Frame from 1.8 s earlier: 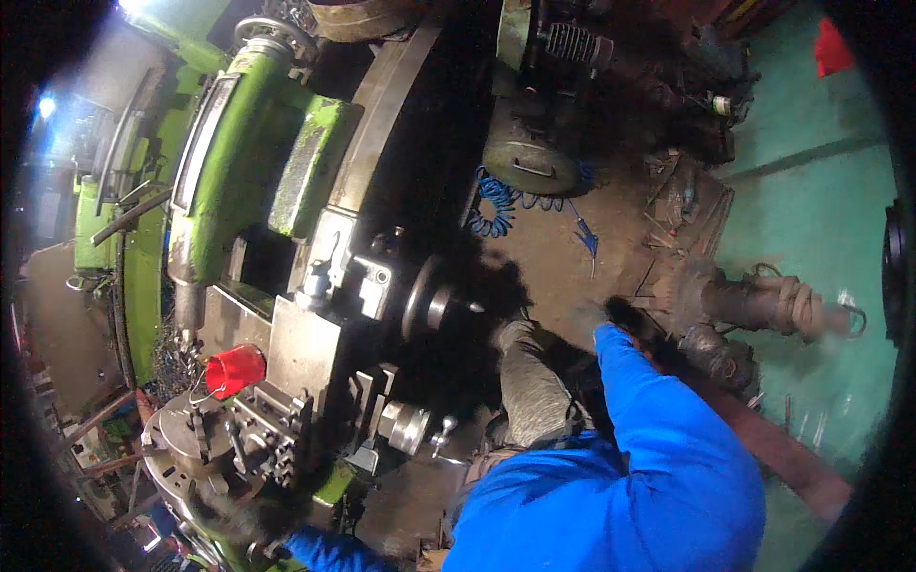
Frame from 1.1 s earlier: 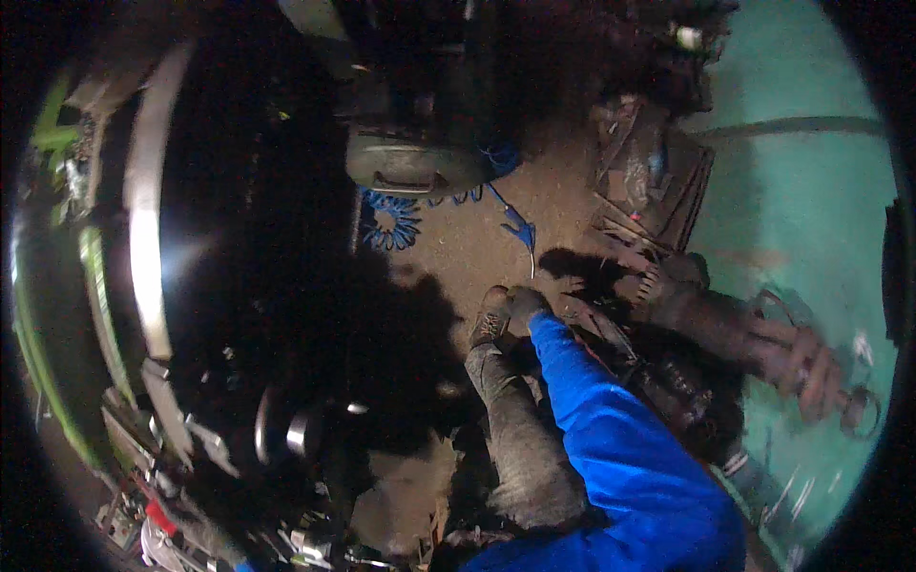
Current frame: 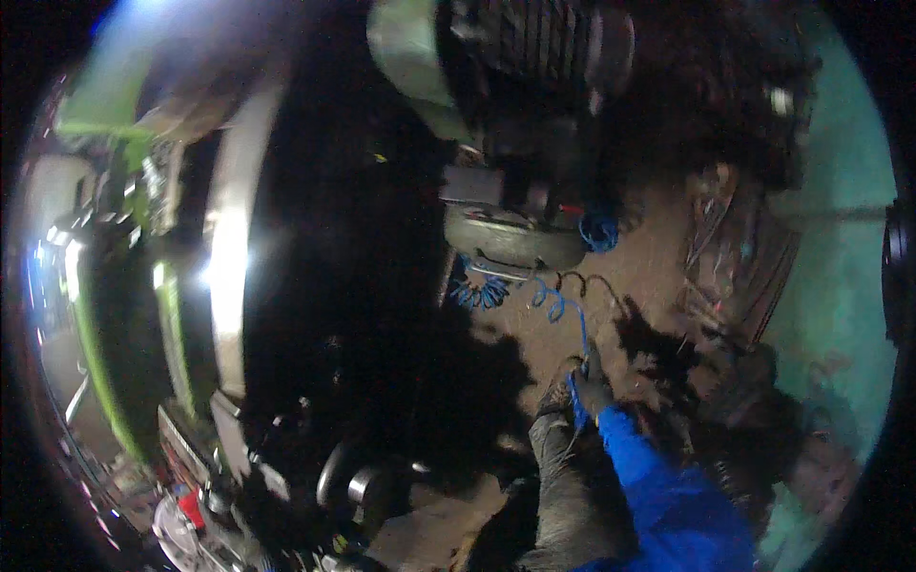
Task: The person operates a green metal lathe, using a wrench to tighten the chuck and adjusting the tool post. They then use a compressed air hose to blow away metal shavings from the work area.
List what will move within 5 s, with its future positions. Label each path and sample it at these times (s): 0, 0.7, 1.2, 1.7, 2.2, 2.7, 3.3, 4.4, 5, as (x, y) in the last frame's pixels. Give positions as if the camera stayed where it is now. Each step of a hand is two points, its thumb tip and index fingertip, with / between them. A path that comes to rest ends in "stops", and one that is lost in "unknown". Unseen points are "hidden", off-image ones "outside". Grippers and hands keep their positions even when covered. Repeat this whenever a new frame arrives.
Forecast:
blue air blow gun with coiled hose: (578, 400) hidden hidden (46, 294) (69, 305) (55, 299) stops
left hand: (228, 497)/(196, 487) (303, 568)/(266, 565) outside outside outside outside/(494, 569) (406, 568)/(407, 560) outside outside

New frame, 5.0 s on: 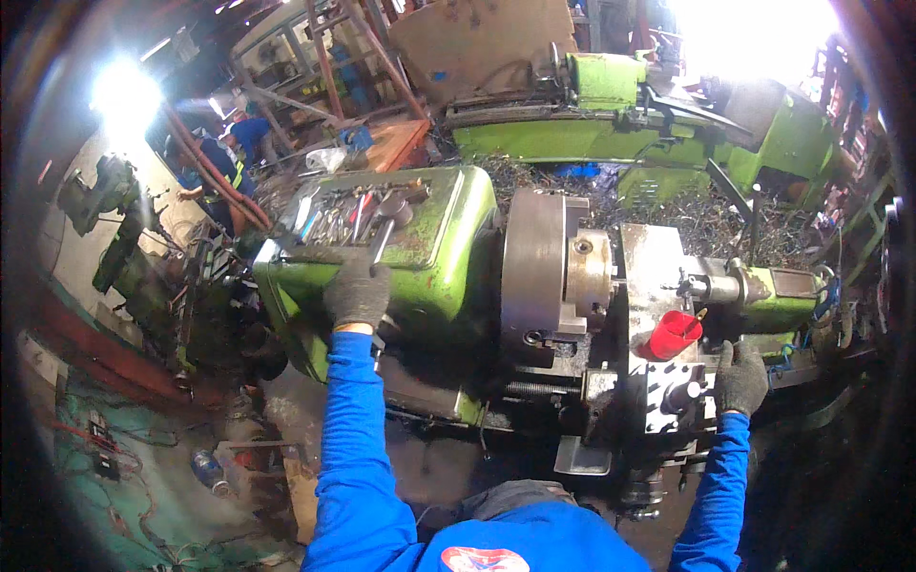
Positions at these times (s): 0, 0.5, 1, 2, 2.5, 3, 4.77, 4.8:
steel gear lever with black knob: (382, 243) hidden hidden (364, 248) (364, 248) (364, 248) (371, 245) (375, 247)
left hand: (380, 267)/(368, 263) (423, 197)/(422, 186) (410, 185)/(405, 183) (544, 206)/(508, 165) (551, 257)/(497, 211) (547, 286)/(491, 231) (359, 260)/(348, 244) (383, 249)/(370, 231)

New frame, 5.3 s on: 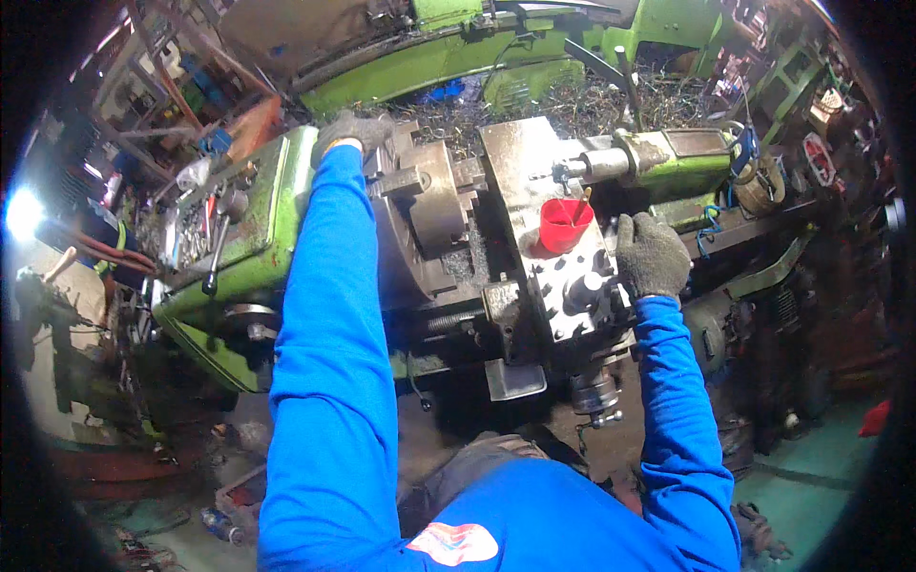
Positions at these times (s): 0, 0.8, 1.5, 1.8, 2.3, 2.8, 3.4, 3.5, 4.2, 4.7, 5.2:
round steel lathe chuck: (412, 212) (380, 213) (400, 201) (385, 197) (389, 209) stops
steel gear lever with black knob: (218, 252) (218, 252) (218, 252) (218, 252) (218, 252) (237, 242) stops
left hand: (391, 125)/(339, 118) (408, 309)/(349, 300) (358, 178)/(302, 159) (386, 253)/(301, 240) (368, 284)/(307, 267) (250, 248)/(243, 259) (411, 361)/(399, 354) (435, 388)/(418, 380) (410, 392)/(404, 386) (380, 364)/(375, 357) (302, 250)/(295, 239)
right hand: (628, 218)/(639, 232) (606, 234)/(617, 239) (595, 241)/(610, 249) (598, 237)/(610, 241) (628, 215)/(641, 224) (630, 212)/(642, 224) (634, 215)/(647, 222) (636, 219)/(649, 224) (633, 218)/(644, 232) (624, 219)/(637, 227) (632, 195)/(632, 182)

